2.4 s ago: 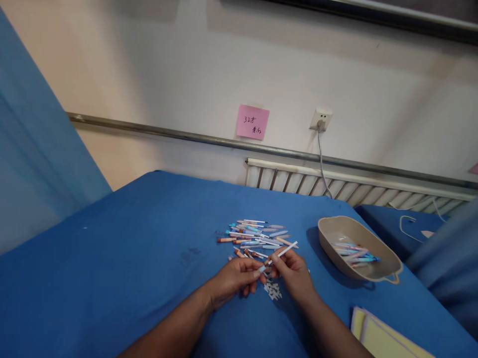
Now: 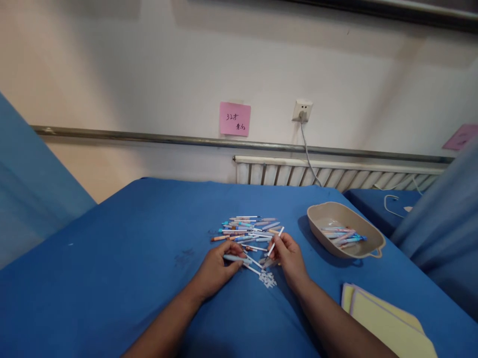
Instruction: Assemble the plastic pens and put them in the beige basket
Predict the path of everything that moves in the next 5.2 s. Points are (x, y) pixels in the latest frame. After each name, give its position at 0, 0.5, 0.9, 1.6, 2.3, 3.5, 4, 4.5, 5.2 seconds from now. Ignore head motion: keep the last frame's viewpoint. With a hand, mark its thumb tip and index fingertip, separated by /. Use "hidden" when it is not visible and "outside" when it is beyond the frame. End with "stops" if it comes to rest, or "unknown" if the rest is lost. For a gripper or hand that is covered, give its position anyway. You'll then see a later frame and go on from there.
light blue pen barrel: (235, 259) (239, 263) (241, 261) (244, 261) (245, 257) (249, 262) (238, 252) stops
white pen refill: (276, 242) (274, 243) (273, 245) (273, 243) (273, 243) (264, 250) (277, 242) (268, 249) (269, 249)
left hand: (246, 262)/(244, 257) (245, 267)/(249, 256) (245, 268)/(254, 252) (248, 269)/(253, 241) (251, 263)/(251, 267) (251, 266)/(254, 265) (248, 258)/(247, 258) (245, 255)/(243, 251) (246, 258)/(244, 256)
right hand: (276, 234)/(272, 243) (273, 237)/(271, 247) (272, 237)/(271, 247) (272, 238)/(270, 247) (272, 237)/(270, 247) (257, 252)/(260, 262) (270, 240)/(262, 248) (256, 254)/(256, 257) (256, 254)/(257, 258)

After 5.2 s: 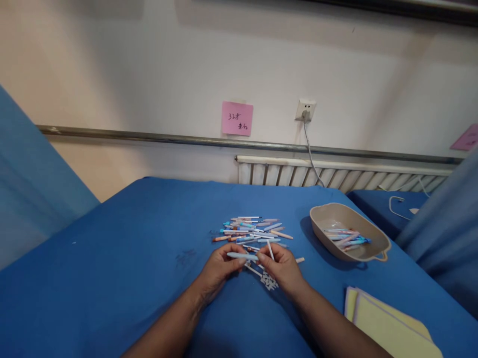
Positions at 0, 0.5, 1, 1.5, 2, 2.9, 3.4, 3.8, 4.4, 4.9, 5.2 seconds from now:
light blue pen barrel: (242, 256) (244, 271) (233, 254) (237, 246) (238, 250) stops
white pen refill: (270, 251) (271, 248) (269, 253) (254, 275) (267, 251) (279, 246) (275, 247) (276, 246) (268, 251) stops
left hand: (248, 260)/(245, 257) (248, 277)/(250, 276) (245, 257)/(241, 258) (240, 249)/(232, 248) (247, 258)/(246, 253) (251, 257)/(247, 262) (249, 255)/(246, 261) (249, 255)/(246, 260) (249, 257)/(248, 266) (251, 256)/(247, 266) (246, 252)/(249, 256)
right hand: (257, 255)/(259, 259) (262, 250)/(263, 257) (260, 254)/(261, 261) (260, 282)/(258, 282) (259, 255)/(261, 260) (282, 237)/(270, 252) (273, 244)/(267, 248) (274, 243)/(267, 248) (265, 249)/(259, 253) (259, 256)/(254, 258) (263, 251)/(259, 252)

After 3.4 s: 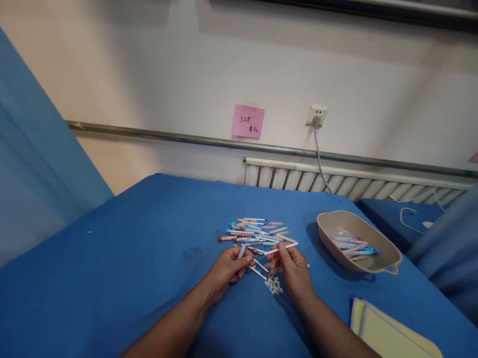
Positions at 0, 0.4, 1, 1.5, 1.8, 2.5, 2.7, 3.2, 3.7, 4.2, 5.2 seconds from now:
light blue pen barrel: (241, 253) (242, 252) (243, 255) (244, 255) (244, 252) (246, 258) (245, 256) (256, 263) (253, 264) (253, 278) (253, 282)
white pen refill: (282, 249) (282, 248) (274, 253) (275, 256) (276, 253) (282, 247) (283, 246) (286, 244) (277, 250) (267, 259) (264, 262)
left hand: (255, 255)/(252, 261) (255, 255)/(252, 260) (255, 257)/(253, 266) (257, 256)/(252, 266) (253, 252)/(255, 256) (246, 247)/(247, 248) (247, 244)/(244, 247) (260, 269)/(260, 271) (260, 266)/(262, 267) (264, 265)/(266, 274) (263, 267)/(266, 270)
right hand: (280, 246)/(273, 250) (281, 245)/(274, 250) (272, 250)/(265, 254) (266, 257)/(260, 258) (270, 252)/(265, 252) (279, 245)/(275, 247) (279, 244)/(275, 247) (282, 243)/(278, 246) (275, 249)/(270, 253) (278, 247)/(273, 245) (268, 255)/(266, 254)

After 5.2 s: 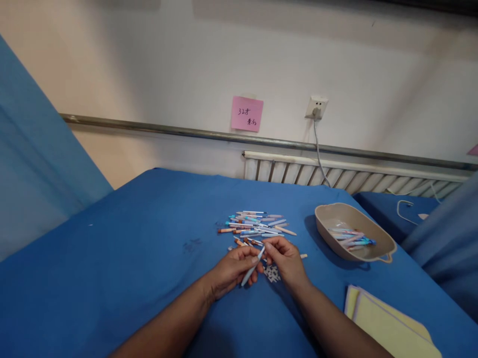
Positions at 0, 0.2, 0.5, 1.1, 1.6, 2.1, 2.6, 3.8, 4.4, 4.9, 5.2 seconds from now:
light blue pen barrel: (250, 271) (252, 270) (251, 265) (246, 260) (246, 259) (246, 259) (247, 261) (255, 258) stops
white pen refill: (261, 253) (262, 252) (260, 247) (253, 241) (254, 241) (254, 240) (256, 243) (265, 251) stops
pale pink pen top: hidden hidden hidden hidden hidden (275, 246) (276, 237) (279, 240) (275, 243) (271, 249) (267, 252)
left hand: (260, 257)/(263, 260) (261, 261)/(263, 260) (259, 257)/(259, 256) (254, 254)/(254, 248) (254, 252)/(253, 247) (255, 253)/(254, 248) (256, 254)/(255, 250) (263, 259)/(261, 257) stops
right hand: (266, 245)/(263, 245) (266, 245)/(264, 244) (294, 226)/(285, 225) (281, 255)/(273, 249) (276, 256)/(269, 252) (272, 245)/(272, 245) (278, 237)/(274, 235) (285, 230)/(278, 238) (280, 235)/(275, 242) (270, 247)/(268, 248) (270, 247)/(268, 248)

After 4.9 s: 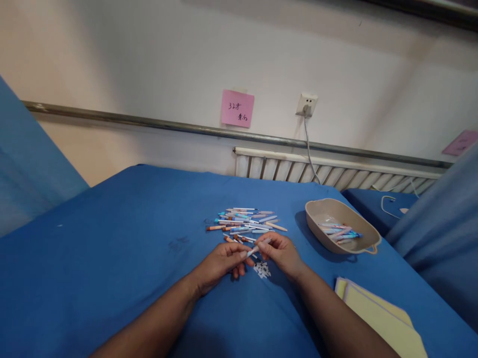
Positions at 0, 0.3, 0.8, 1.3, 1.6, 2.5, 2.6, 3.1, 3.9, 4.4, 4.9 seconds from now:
light blue pen barrel: (246, 257) (244, 257) (244, 256) (229, 257) (228, 253) (214, 238) (211, 236) (216, 239) (217, 240) (218, 244) (240, 248)
white pen refill: (253, 251) (255, 249) (257, 246) (241, 236) (239, 233) (218, 217) (216, 215) (221, 218) (222, 220) (228, 223) (248, 243)
pale pink pen top: (261, 246) (256, 249) (268, 238) (268, 241) (275, 226) hidden hidden hidden hidden hidden hidden
orange pen top: hidden hidden hidden hidden hidden (236, 251) (236, 251) (235, 250) (241, 260) (253, 238) (264, 235)
left hand: (250, 254)/(254, 255) (250, 254)/(253, 254) (250, 254)/(253, 251) (242, 240)/(243, 237) (239, 239)/(240, 236) (219, 226)/(220, 221) (217, 225)/(218, 220) (220, 227)/(224, 220) (222, 228)/(225, 223) (226, 232)/(229, 226) (244, 249)/(246, 246)
right hand: (259, 244)/(257, 245) (259, 244)/(257, 245) (273, 229)/(268, 235) (266, 239)/(269, 237) (281, 230)/(282, 232) (249, 267)/(240, 257) (249, 263)/(241, 257) (249, 261)/(240, 258) (249, 262)/(247, 263) (253, 246)/(254, 237) (265, 235)/(265, 229)

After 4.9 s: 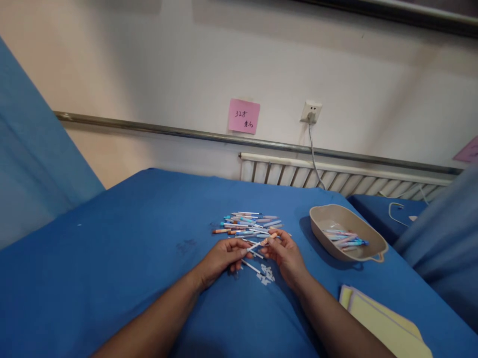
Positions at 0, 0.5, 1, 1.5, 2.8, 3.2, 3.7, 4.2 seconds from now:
light blue pen barrel: (246, 251) (247, 254) (247, 254) (239, 250) (249, 247) (245, 246) (248, 244) (252, 243)
orange pen top: (269, 239) (263, 249) (264, 248) (266, 248) (268, 248) (269, 246) (271, 237) (276, 236)
right hand: (270, 239)/(270, 232) (257, 252)/(261, 249) (259, 250)/(262, 250) (261, 248)/(262, 252) (260, 249)/(259, 250) (260, 248)/(262, 248) (266, 235)/(267, 236) (275, 234)/(273, 237)

